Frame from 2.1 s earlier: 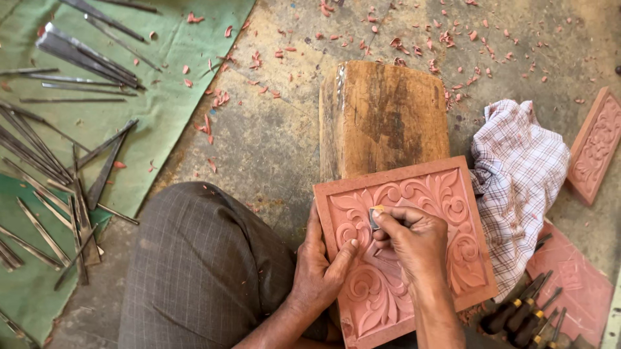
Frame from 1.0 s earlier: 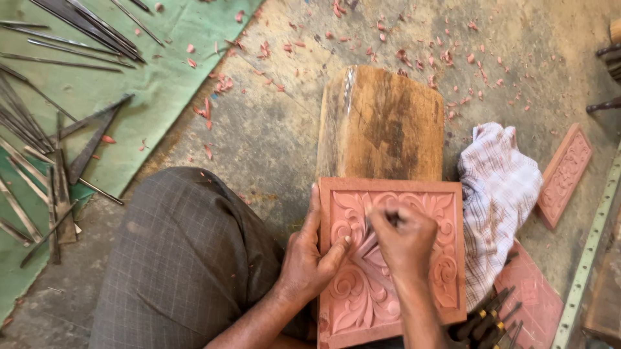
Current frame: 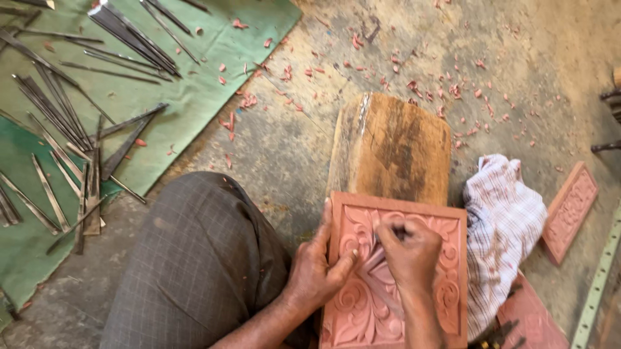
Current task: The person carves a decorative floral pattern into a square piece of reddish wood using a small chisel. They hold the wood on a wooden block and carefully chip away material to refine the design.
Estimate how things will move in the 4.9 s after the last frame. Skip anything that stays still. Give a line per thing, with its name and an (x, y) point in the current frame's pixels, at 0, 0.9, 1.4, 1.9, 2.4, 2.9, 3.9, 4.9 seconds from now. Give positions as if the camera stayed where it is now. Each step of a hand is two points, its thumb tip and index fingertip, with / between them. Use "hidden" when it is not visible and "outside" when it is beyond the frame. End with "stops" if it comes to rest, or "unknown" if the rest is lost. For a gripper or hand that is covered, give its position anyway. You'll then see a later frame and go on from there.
square reddish carved wood panel: (396, 279) (393, 271) (395, 273) (392, 269) (391, 269) (393, 273) (399, 275) (413, 276)
small folded piece of sandpaper: (376, 229) (375, 233) (376, 249) (372, 242) (371, 215) (375, 225) (376, 220) (407, 264)
right hand: (379, 222)/(382, 222) (385, 224)/(382, 221) (383, 237)/(383, 235) (381, 234)/(381, 231) (379, 211)/(380, 208) (382, 216)/(382, 220) (384, 218)/(383, 219) (413, 259)/(414, 259)

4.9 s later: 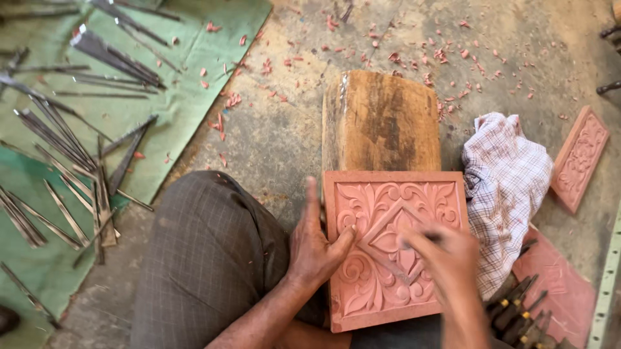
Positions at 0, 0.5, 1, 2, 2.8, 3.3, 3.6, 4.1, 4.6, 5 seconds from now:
square reddish carved wood panel: (400, 246) (421, 277) (429, 267) (389, 206) (385, 192) (384, 194) stops
small folded piece of sandpaper: (402, 239) outside outside (396, 300) (377, 274) (375, 265) (377, 267) (378, 266) (379, 277) (374, 261)
left hand: (351, 227)/(304, 176) (347, 205)/(345, 192) (383, 228)/(336, 192) (353, 343)/(350, 309) (373, 308)/(342, 206) (371, 309)/(339, 207) (371, 311)/(340, 209) (371, 314)/(339, 209) (371, 313)/(342, 208) (367, 313)/(337, 208)
right hand: (406, 234)/(408, 235) outside/(441, 348) outside (401, 302)/(398, 294) (380, 273)/(380, 271) (383, 266)/(381, 266) (384, 266)/(384, 267) (385, 266)/(384, 266) (381, 272)/(380, 268) (379, 260)/(379, 257)

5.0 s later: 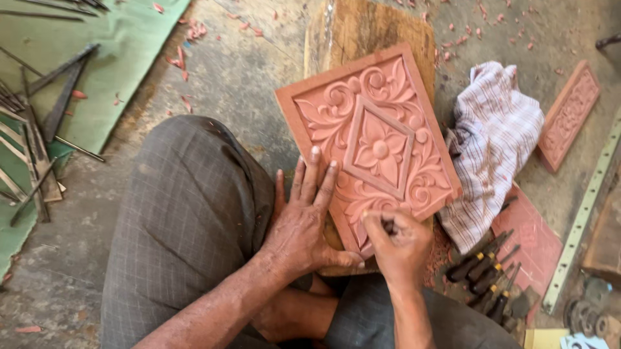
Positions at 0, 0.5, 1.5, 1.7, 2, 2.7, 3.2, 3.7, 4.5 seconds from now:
small folded piece of sandpaper: (366, 218) (365, 240) (364, 228) (362, 242) (363, 242) (367, 231) (364, 244) (366, 232) (366, 236)
right hand: (371, 218)/(371, 214) (368, 236)/(367, 230) (369, 226)/(371, 223) (365, 237)/(365, 232) (366, 236)/(368, 231) (374, 231)/(373, 224) (370, 240)/(368, 234) (373, 229)/(373, 224) (369, 232)/(367, 230)

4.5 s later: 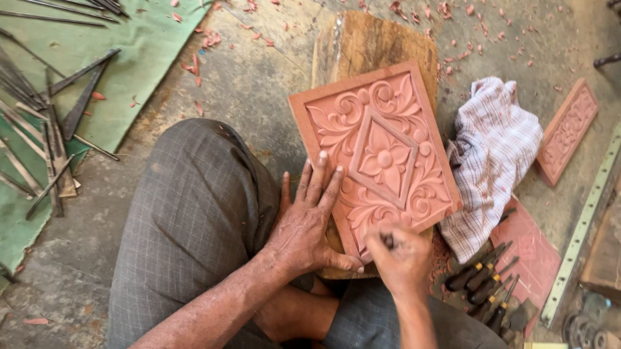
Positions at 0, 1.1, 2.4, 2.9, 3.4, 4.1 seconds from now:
square reddish carved wood panel: (380, 158) (389, 188) (387, 147) stops
small folded piece of sandpaper: (369, 236) hidden (371, 228) (371, 227) (371, 233) (381, 231)
left hand: (359, 276)/(338, 167) (332, 235)/(343, 194) (365, 268)/(341, 160) stops
right hand: (372, 232)/(371, 230) (364, 236)/(365, 235) (377, 231)/(377, 227) (378, 229)/(379, 228) (375, 232)/(374, 229) (388, 234)/(389, 230)

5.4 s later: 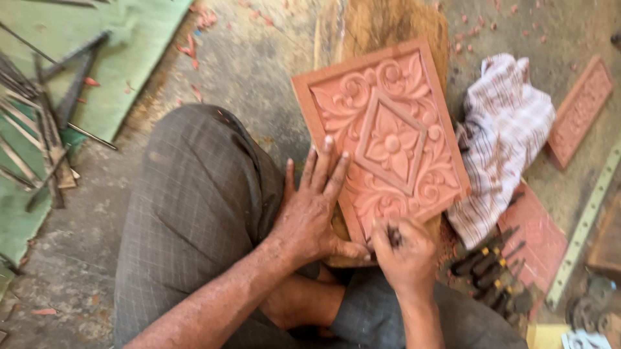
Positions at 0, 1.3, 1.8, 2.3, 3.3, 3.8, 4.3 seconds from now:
square reddish carved wood panel: (388, 142) (384, 140) (383, 142) (385, 141) (394, 149) (395, 162) (391, 161)
small folded piece of sandpaper: (375, 227) (371, 223) (372, 224) (387, 227) (372, 230) (370, 241) (365, 227)
left hand: (365, 264)/(344, 153) (363, 264)/(340, 153) (363, 265)/(341, 152) (363, 263)/(340, 152) (363, 272)/(342, 159) (357, 262)/(343, 169) (346, 245)/(336, 174)
right hand: (378, 221)/(381, 219) (379, 224)/(379, 223) (377, 225)/(378, 223) (391, 229)/(392, 222) (377, 233)/(378, 231) (368, 229)/(370, 229) (366, 232)/(369, 232)

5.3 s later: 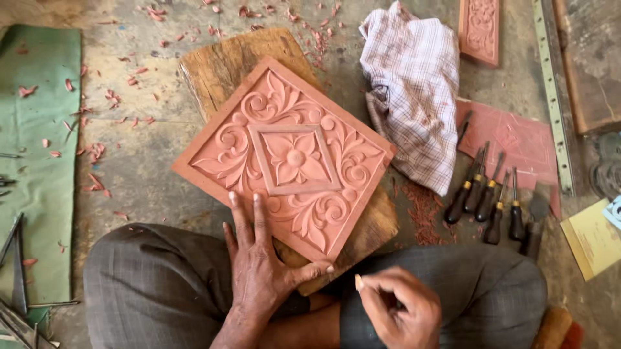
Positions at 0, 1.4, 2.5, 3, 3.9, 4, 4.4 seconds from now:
square reddish carved wood panel: (291, 158) (280, 159) (282, 161) (274, 161) stops
small folded piece of sandpaper: (359, 282) (325, 239) (313, 243) (308, 220) stops
left hand: (328, 270)/(252, 195) (319, 276)/(242, 193) stops
right hand: (366, 285)/(367, 280) (330, 238)/(329, 234) (314, 238)/(310, 234) (312, 221)/(312, 218) (316, 218)/(312, 213) stops

